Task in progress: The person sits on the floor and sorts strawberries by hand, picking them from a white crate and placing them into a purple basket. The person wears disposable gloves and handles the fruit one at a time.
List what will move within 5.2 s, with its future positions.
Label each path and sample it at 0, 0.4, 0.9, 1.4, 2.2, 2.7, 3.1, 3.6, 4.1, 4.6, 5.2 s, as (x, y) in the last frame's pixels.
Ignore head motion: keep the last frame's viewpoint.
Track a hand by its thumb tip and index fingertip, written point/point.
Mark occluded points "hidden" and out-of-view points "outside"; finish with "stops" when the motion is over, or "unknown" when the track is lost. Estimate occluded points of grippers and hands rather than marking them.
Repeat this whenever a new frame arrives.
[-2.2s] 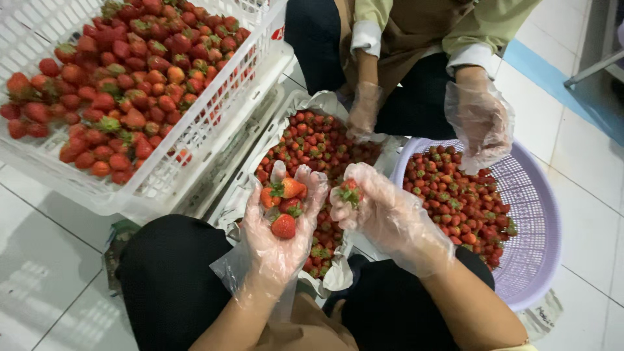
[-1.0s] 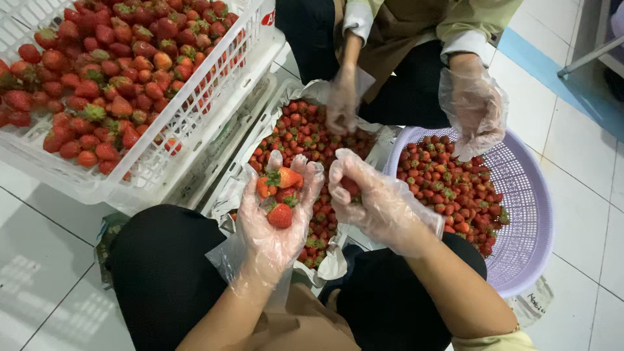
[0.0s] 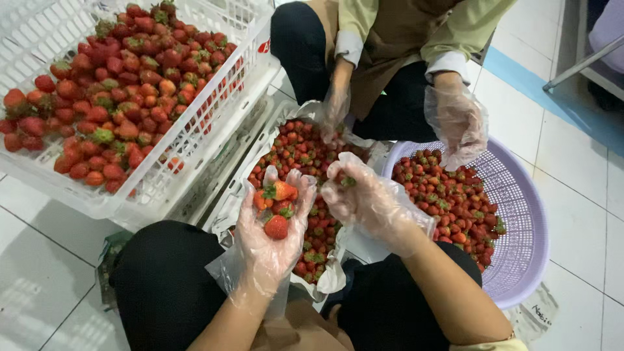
red strawberry with green cap: (345, 180) (343, 184) (336, 187) (338, 196) (348, 210) (347, 215) (345, 215) (341, 182) hidden hidden hidden
handful of strawberries: (277, 206) (278, 207) (277, 209) (277, 210) (275, 209) (276, 210) (275, 210) (274, 206) (268, 205) (285, 218) (286, 216)
left hand: (248, 186)/(270, 176) (250, 186)/(273, 177) (248, 189)/(272, 177) (251, 190)/(273, 178) (248, 191)/(270, 176) (247, 189)/(270, 176) (247, 190)/(270, 176) (245, 190)/(265, 177) (235, 191)/(257, 175) (261, 191)/(284, 180) (265, 192)/(288, 176)
right hand: (347, 165)/(338, 179) (344, 161)/(336, 172) (342, 204)/(325, 179) (348, 176)/(329, 190) (327, 230)/(326, 222) (350, 201)/(335, 223) (380, 171)/(329, 221) (334, 153)/(331, 157) (300, 155)/(284, 128) (304, 188)/(295, 172) (358, 159)/(330, 155)

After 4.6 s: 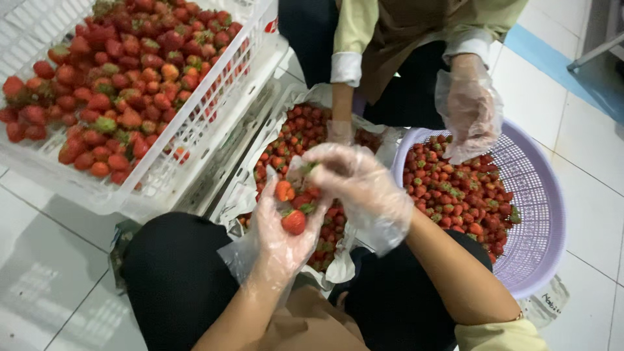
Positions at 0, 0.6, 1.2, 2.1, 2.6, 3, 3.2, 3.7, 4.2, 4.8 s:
handful of strawberries: (295, 204) (296, 202) (302, 204) (300, 202) (300, 203) (298, 203) (297, 204) (291, 203) (292, 204) (311, 211)
left hand: (270, 176)/(294, 164) (274, 177)/(298, 161) (281, 177)/(306, 161) (280, 172)/(310, 156) (280, 172)/(310, 155) (280, 173)/(305, 156) (279, 172)/(304, 154) (277, 172)/(300, 150) (277, 170)/(301, 151) (294, 177)/(314, 161)
right hand: (315, 174)/(306, 157) (375, 144)/(344, 139) (326, 202)/(315, 184) (379, 129)/(350, 140) (329, 192)/(332, 180) (329, 171)/(325, 174) (320, 195)/(315, 187) (372, 131)/(341, 152) (382, 132)/(344, 154) (307, 192)/(310, 183)

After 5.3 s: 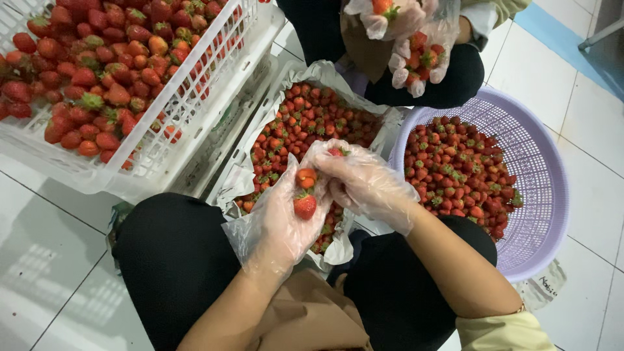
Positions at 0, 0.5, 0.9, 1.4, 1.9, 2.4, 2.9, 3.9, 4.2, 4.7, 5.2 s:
handful of strawberries: (305, 194) (297, 204) (298, 208) (299, 199) (302, 190) (301, 188) (301, 187) (297, 204) (280, 201) (284, 203) (326, 199)
left hand: (291, 165)/(314, 153) (275, 157)/(312, 135) (278, 159)/(310, 145) (288, 165)/(305, 146) (292, 166)/(309, 145) (291, 165)/(308, 141) (285, 163)/(310, 141) (270, 164)/(290, 139) (257, 161)/(284, 131) (251, 165)/(283, 139) (238, 168)/(277, 138)
right hand: (313, 175)/(312, 171) (350, 138)/(333, 143) (337, 139)/(330, 146) (354, 125)/(330, 147) (354, 133)/(326, 132) (361, 118)/(348, 134) (344, 136)/(342, 132) (299, 173)/(300, 160) (341, 156)/(338, 163) (404, 170)/(409, 165) (337, 214)/(323, 196)

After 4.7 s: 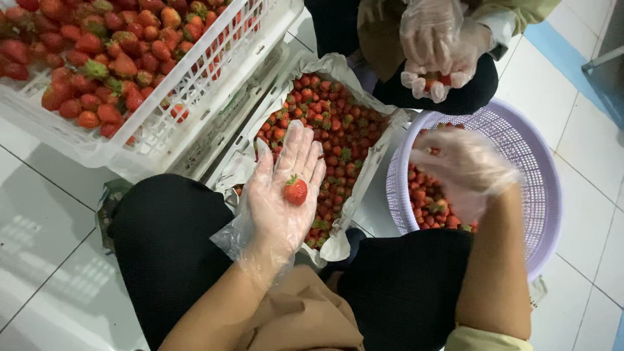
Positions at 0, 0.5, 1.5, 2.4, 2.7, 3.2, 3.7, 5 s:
handful of strawberries: (295, 191) (341, 191) hidden hidden hidden hidden hidden hidden
left hand: (265, 149)/(298, 124) (251, 151)/(292, 123) (177, 144)/(206, 110) (190, 145)/(219, 114) (190, 144)/(219, 113) (190, 144)/(220, 113) (193, 143)/(225, 117) (286, 150)/(309, 141)
right hand: (417, 168)/(421, 162) (351, 207)/(338, 187) (267, 199)/(274, 166) (270, 198)/(279, 179) (268, 197)/(278, 178) (272, 197)/(278, 183) (286, 206)/(287, 193) (290, 212)/(286, 172)

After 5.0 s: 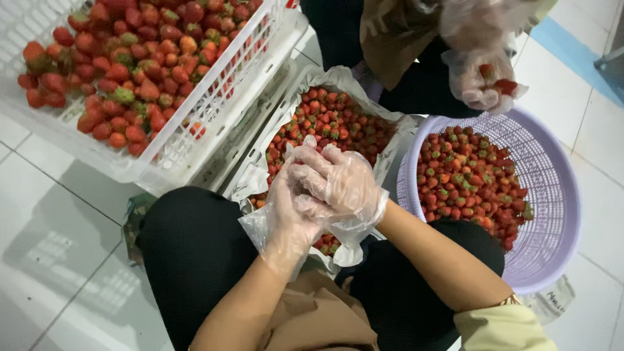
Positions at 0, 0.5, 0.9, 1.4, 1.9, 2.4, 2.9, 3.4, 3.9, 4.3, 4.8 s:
left hand: (293, 149)/(314, 140) (316, 168)/(321, 143) (281, 145)/(306, 133) (286, 146)/(315, 136) (290, 148)/(320, 139) (293, 150)/(318, 140) (292, 146)/(321, 135) (294, 147)/(322, 133) (297, 145)/(327, 133) stops
right hand: (298, 205)/(294, 169) (314, 183)/(310, 162) (340, 182)/(336, 159) (382, 151)/(373, 134) (386, 120)/(375, 132) (342, 153)/(337, 141) (413, 121)/(384, 106) (427, 120)/(399, 127) (352, 146)/(353, 150) (370, 123)/(355, 137) (377, 118)/(356, 125)

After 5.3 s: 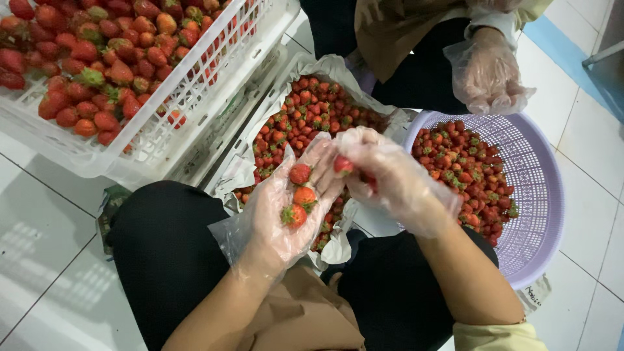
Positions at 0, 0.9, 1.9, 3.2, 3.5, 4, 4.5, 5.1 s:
handful of strawberries: (299, 196) (306, 206) (292, 195) (303, 185) (331, 171) hidden hidden hidden
left hand: (287, 155)/(320, 140) (287, 157)/(314, 138) (271, 152)/(304, 126) (293, 169)/(298, 138) (254, 151)/(303, 133) (222, 147)/(262, 116) (192, 148)/(216, 113) (199, 149)/(222, 115)
right hand: (345, 153)/(343, 156) (311, 175)/(322, 154) (409, 169)/(409, 152) (313, 192)/(307, 170) (340, 170)/(325, 157) (420, 156)/(415, 159) (308, 196)/(309, 171) (278, 208)/(295, 192)

